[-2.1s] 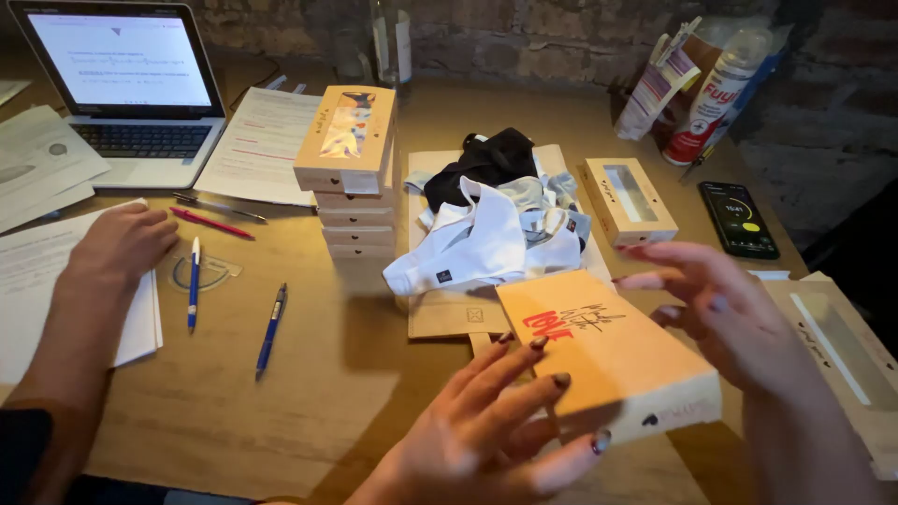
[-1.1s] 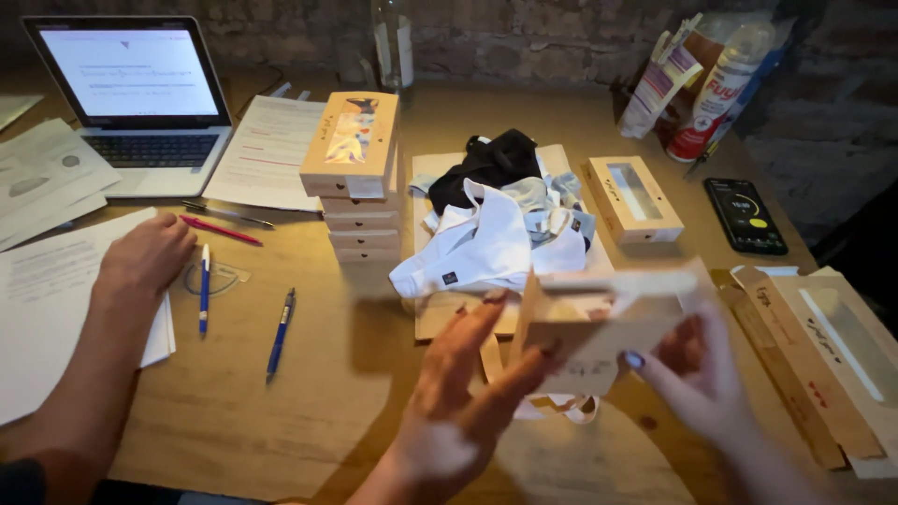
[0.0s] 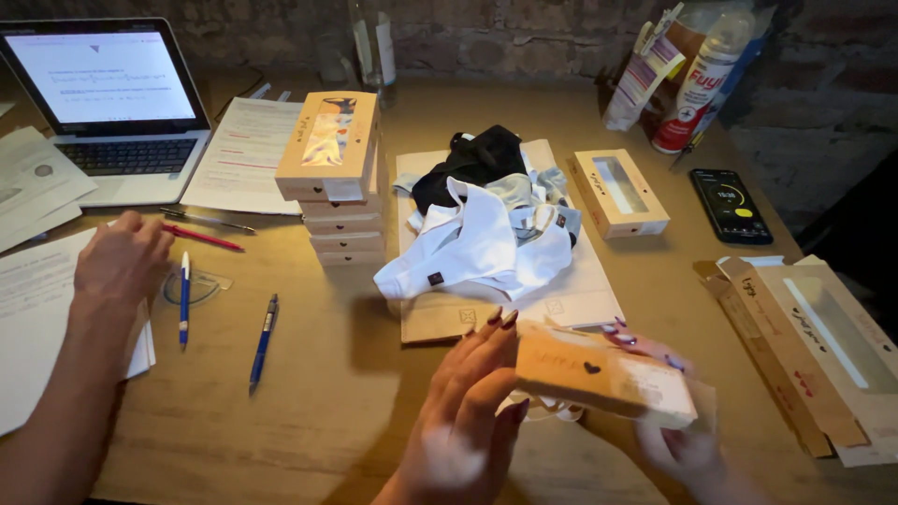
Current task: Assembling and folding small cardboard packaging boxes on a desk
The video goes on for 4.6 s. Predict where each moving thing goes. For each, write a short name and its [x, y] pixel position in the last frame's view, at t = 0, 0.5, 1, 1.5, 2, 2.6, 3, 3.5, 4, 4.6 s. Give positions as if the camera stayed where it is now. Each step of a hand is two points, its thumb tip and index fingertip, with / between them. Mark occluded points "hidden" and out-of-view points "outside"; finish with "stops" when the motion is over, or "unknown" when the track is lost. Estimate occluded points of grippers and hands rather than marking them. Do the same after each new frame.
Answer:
kraft cardboard window box: [606, 376] [578, 365] [556, 353] [567, 366] [579, 386] [585, 360] [598, 365] stops
left hand: [517, 399]/[516, 379] [530, 407]/[517, 334] [529, 399]/[505, 329] [539, 408]/[521, 354] [552, 423]/[537, 351] [514, 408]/[505, 328] [527, 409]/[504, 369] [527, 412]/[507, 361] [530, 401]/[539, 382] [523, 394]/[529, 370]
right hand: [668, 395]/[637, 351] [630, 416]/[684, 379] [604, 398]/[625, 331] [634, 396]/[651, 327] [608, 412]/[623, 348] [623, 392]/[654, 334] [642, 395]/[699, 360] [635, 390]/[638, 364] [635, 389]/[635, 366] [627, 397]/[645, 361]

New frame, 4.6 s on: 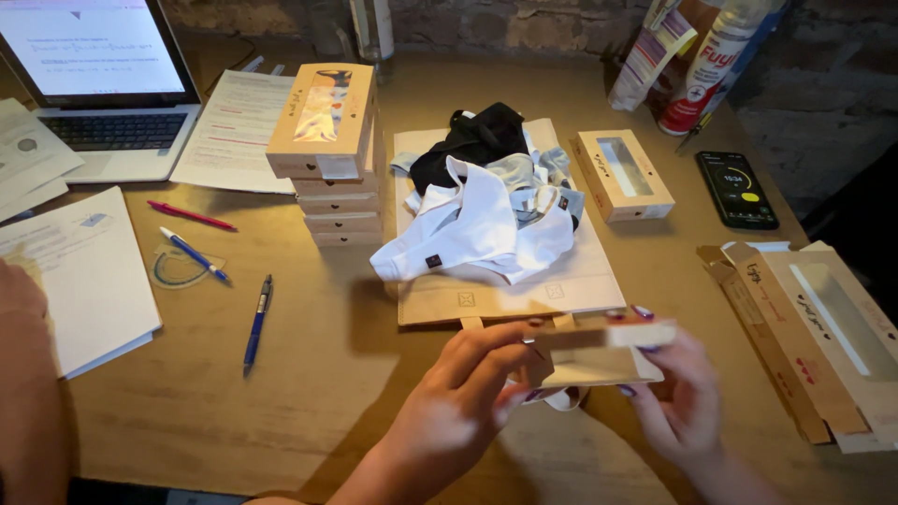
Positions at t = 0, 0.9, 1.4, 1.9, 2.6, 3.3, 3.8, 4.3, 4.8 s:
kraft cardboard window box: [596, 355] [592, 353] [587, 351] [585, 351] [585, 350] [579, 354] [581, 357] [569, 310] [614, 215]
left hand: [524, 381]/[532, 357] [524, 385]/[523, 362] [500, 375]/[536, 371] [523, 371]/[532, 368] [520, 371]/[530, 367] [515, 372]/[534, 371] [557, 407]/[552, 371] [587, 435]/[587, 419] [543, 410]/[570, 405]
right hand: [629, 384]/[650, 348] [652, 380]/[650, 376] [649, 371]/[641, 378] [646, 374]/[641, 380] [648, 378]/[641, 377] [631, 386]/[629, 376] [659, 425]/[663, 391] [675, 314]/[599, 297] [653, 293]/[634, 296]

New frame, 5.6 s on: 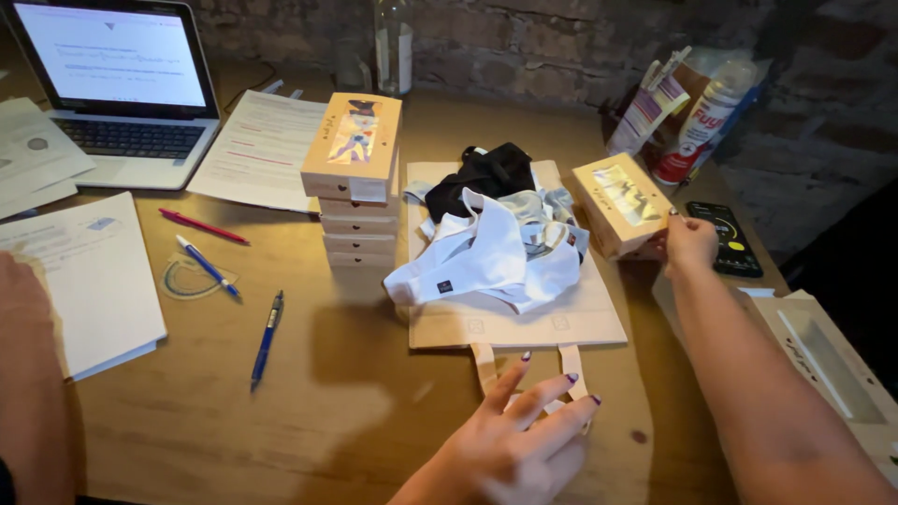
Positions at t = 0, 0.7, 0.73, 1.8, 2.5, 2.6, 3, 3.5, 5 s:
kraft cardboard window box: [831, 368] [831, 368] [831, 368] [761, 312] [616, 381] [625, 393] [640, 394] [635, 420] [642, 423]
left hand: [574, 431]/[572, 445] [582, 451]/[593, 433] [582, 454]/[594, 434] [577, 439]/[595, 427] [552, 416]/[543, 354] [552, 429]/[555, 352] [561, 430]/[540, 362] [578, 457]/[576, 391] [592, 467]/[600, 387]
right hand: [673, 214]/[677, 219] [769, 313]/[831, 233] [768, 326]/[840, 249] [757, 390]/[821, 294] [694, 409]/[726, 333] [706, 408]/[721, 338] [690, 434]/[728, 399] [688, 463]/[661, 439] outside/[692, 413]

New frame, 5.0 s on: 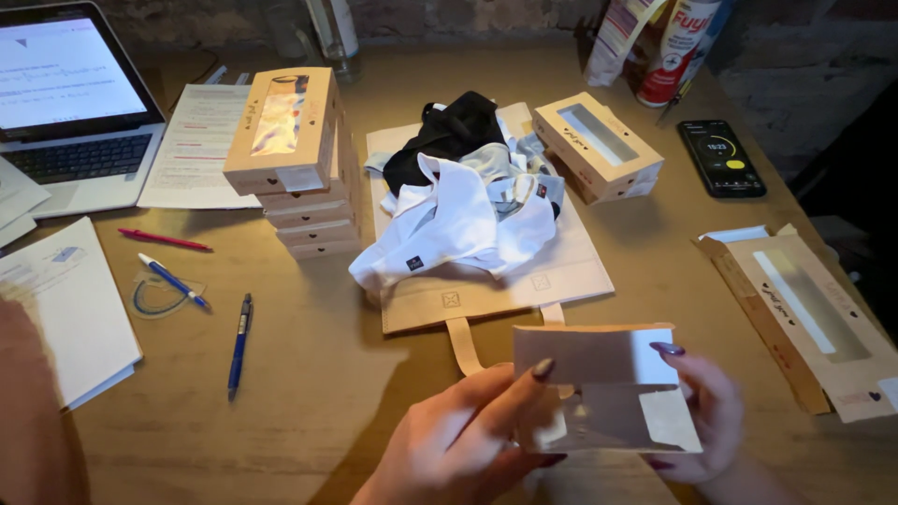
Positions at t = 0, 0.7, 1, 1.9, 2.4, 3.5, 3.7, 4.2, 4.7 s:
kraft cardboard window box: [600, 393] [602, 369] [610, 361] [578, 351] [552, 368] [528, 401] [537, 402] [596, 379] [577, 361]
left hand: [543, 451]/[535, 368] [521, 416]/[489, 336] [532, 402]/[512, 343] [504, 421]/[469, 346] [492, 438]/[427, 330] [443, 362]/[444, 368] [442, 364]/[447, 350] [415, 495]/[513, 357] [529, 433]/[485, 320]
right hand: [651, 459]/[680, 359] [650, 422]/[709, 384] [652, 414]/[697, 384] [593, 420]/[655, 345] [613, 424]/[665, 347] [595, 441]/[630, 370] [610, 442]/[633, 404] [647, 403]/[642, 383] [621, 397]/[654, 336]

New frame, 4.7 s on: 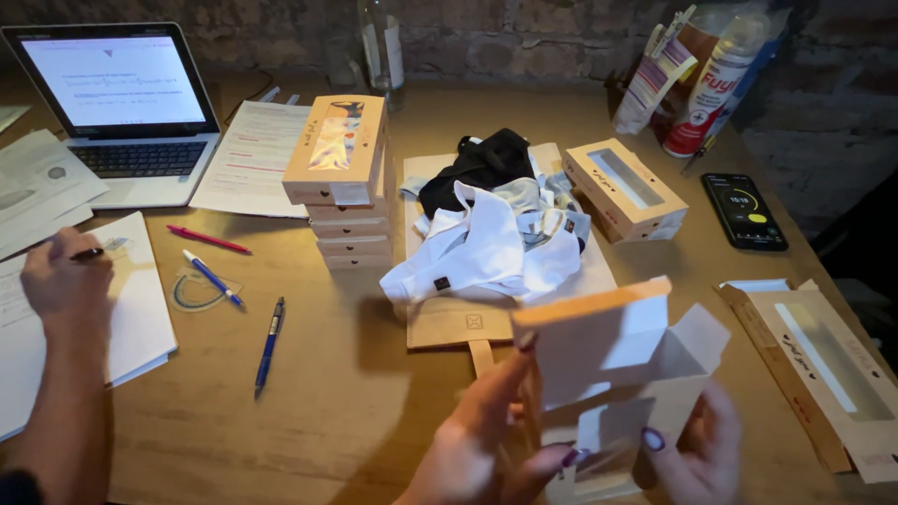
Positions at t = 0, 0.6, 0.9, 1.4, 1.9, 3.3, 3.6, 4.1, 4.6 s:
kraft cardboard window box: [610, 393] [616, 413] [612, 416] [636, 429] [635, 439] [623, 432] [622, 432] stops
left hand: [566, 454]/[530, 342] [563, 411]/[568, 399] [547, 409]/[563, 401] [569, 466]/[571, 393] [567, 467]/[548, 381] [559, 459]/[574, 413] [555, 459]/[575, 412] [562, 464]/[574, 413] [556, 456]/[567, 413]
right hand: [648, 435]/[684, 377] [658, 455]/[682, 401] [651, 457]/[678, 410] [738, 397]/[701, 359] [663, 478]/[742, 403] [670, 460]/[729, 434] [671, 459]/[727, 434] [672, 460]/[724, 439] [669, 455]/[708, 416]

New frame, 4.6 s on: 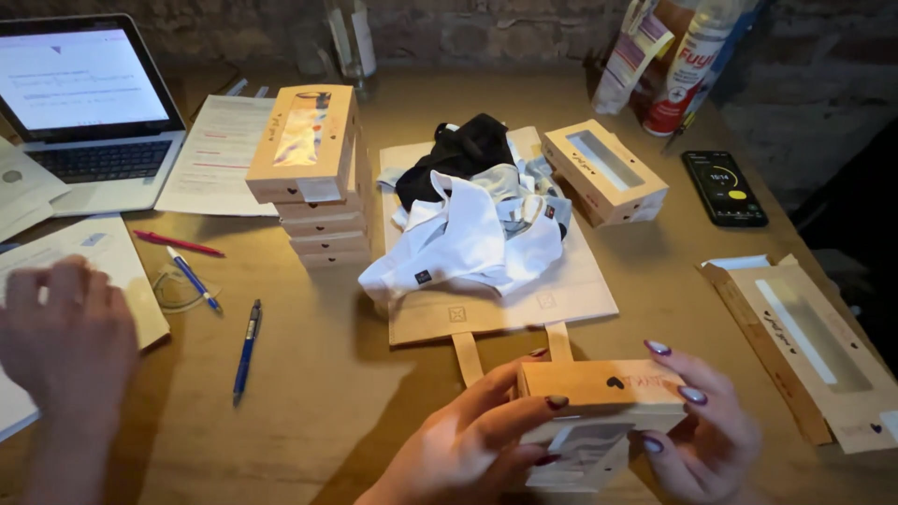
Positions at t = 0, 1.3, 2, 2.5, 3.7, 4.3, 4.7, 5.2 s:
kraft cardboard window box: [598, 418] [587, 420] [562, 411] [568, 358] [656, 290] [591, 372] [545, 350] [560, 353]
left hand: [539, 448]/[548, 404] [536, 448]/[532, 393] [510, 393]/[498, 341] [456, 347]/[421, 291] [530, 468]/[511, 401] [498, 393]/[513, 374] [444, 338]/[439, 319] [509, 392]/[486, 322]
right hand: [652, 438]/[688, 397] [644, 427]/[666, 390] [640, 372]/[636, 334] [609, 394]/[609, 325] [694, 329]/[710, 309] [644, 353]/[633, 329] [593, 358]/[593, 313] [604, 362]/[615, 313]

